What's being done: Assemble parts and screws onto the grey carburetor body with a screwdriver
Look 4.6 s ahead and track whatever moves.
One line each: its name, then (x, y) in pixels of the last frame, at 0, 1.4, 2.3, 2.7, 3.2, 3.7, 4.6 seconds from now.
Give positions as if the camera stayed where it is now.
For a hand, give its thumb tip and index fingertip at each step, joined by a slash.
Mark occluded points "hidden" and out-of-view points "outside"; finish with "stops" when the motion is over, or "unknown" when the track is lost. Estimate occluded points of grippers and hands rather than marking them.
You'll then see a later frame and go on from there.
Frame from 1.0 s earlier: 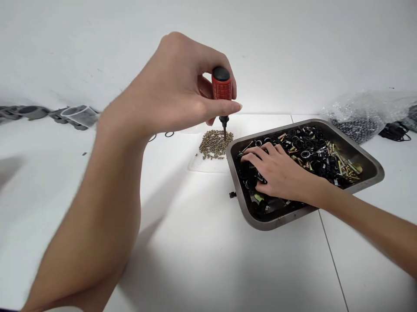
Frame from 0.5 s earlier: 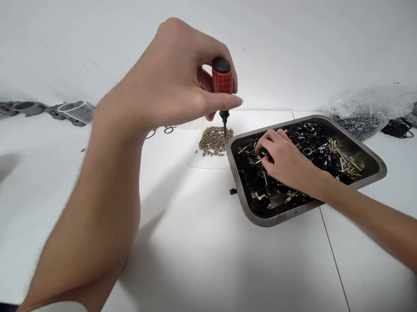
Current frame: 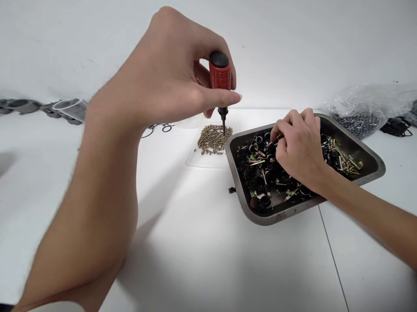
red-handled screwdriver: (221, 82) (221, 82) (219, 79) (219, 80) (221, 81) (237, 86) (260, 124)
left hand: (244, 89)/(231, 95) (245, 91)/(228, 94) (242, 93)/(225, 97) (245, 92)/(226, 96) (235, 95)/(226, 95) (264, 85)/(245, 97) (273, 140)/(272, 137)
right hand: (282, 136)/(272, 138) (264, 159)/(249, 153) (286, 135)/(284, 130) (300, 139)/(295, 133) (254, 180)/(247, 179) (260, 170)/(254, 175) (261, 161)/(256, 173)

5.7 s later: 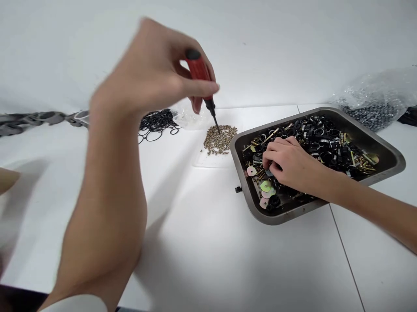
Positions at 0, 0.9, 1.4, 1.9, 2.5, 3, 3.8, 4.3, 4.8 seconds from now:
red-handled screwdriver: (203, 81) (238, 104) (263, 120) (257, 116) (236, 91) (237, 87) (233, 83) (148, 21) (188, 71)
right hand: (273, 160)/(268, 172) (272, 161)/(267, 172) (269, 162)/(264, 171) (269, 162)/(264, 172) (264, 166)/(258, 168) (256, 180)/(256, 178) (261, 176)/(264, 182) (263, 181)/(266, 187) (261, 167)/(257, 170)

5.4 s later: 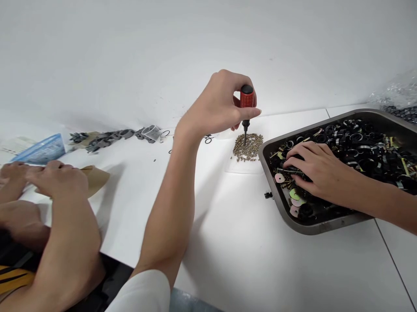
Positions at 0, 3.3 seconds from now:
red-handled screwdriver: (246, 106) (290, 116)
left hand: (261, 113)/(254, 110) (323, 90)/(299, 124)
right hand: (293, 172)/(282, 171) (326, 189)/(312, 191)

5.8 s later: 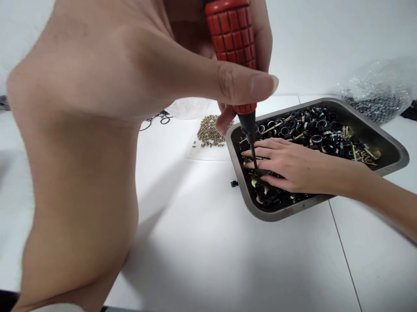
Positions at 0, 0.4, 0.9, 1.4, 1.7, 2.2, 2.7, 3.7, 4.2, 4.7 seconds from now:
red-handled screwdriver: (237, 61) (235, 56) (241, 68) (246, 79) (254, 97) (231, 66) (217, 50) (176, 7) (208, 24) (211, 25)
left hand: (246, 68)/(245, 87) (239, 56)/(245, 83) unknown
right hand: (261, 175)/(246, 171) (269, 168)/(250, 165) (277, 168)/(266, 173) (277, 170)/(267, 175) (276, 171)/(265, 176) (269, 170)/(272, 174) (269, 170)/(274, 174) (273, 168)/(275, 175) (276, 168)/(266, 173) (284, 177)/(285, 190)

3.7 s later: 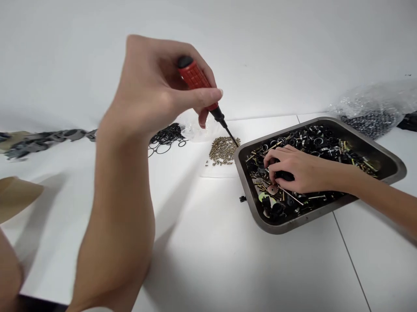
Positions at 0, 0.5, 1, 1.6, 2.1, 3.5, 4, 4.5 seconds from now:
red-handled screwdriver: (201, 88) (219, 97) (221, 100) (256, 137) (246, 125) (243, 124) stops
left hand: (234, 98)/(215, 95) (237, 93)/(234, 102) (249, 62)/(239, 107) (278, 152)/(271, 147) (271, 141)/(258, 135) (266, 103)/(255, 123) (271, 130)/(255, 123) (267, 143)/(268, 128)
right hand: (275, 182)/(278, 189) (277, 182)/(270, 187) (284, 190)/(288, 203) (277, 191)/(282, 203) (280, 191)/(287, 202) (273, 207)/(267, 203) (288, 190)/(278, 191) (285, 188)/(274, 185)

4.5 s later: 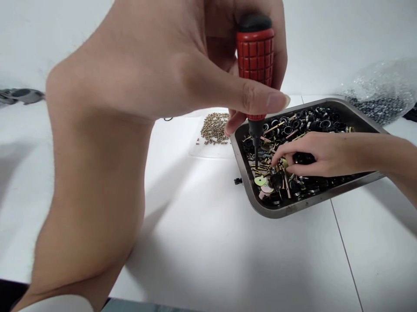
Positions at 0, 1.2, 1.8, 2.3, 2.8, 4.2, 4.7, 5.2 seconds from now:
left hand: (285, 112)/(292, 88) (276, 114)/(287, 89) (283, 109)/(283, 85) (283, 111)/(283, 83) (290, 108)/(283, 86) unknown
right hand: (288, 173)/(274, 170) (297, 183)/(277, 184) (289, 173)/(268, 162) unknown

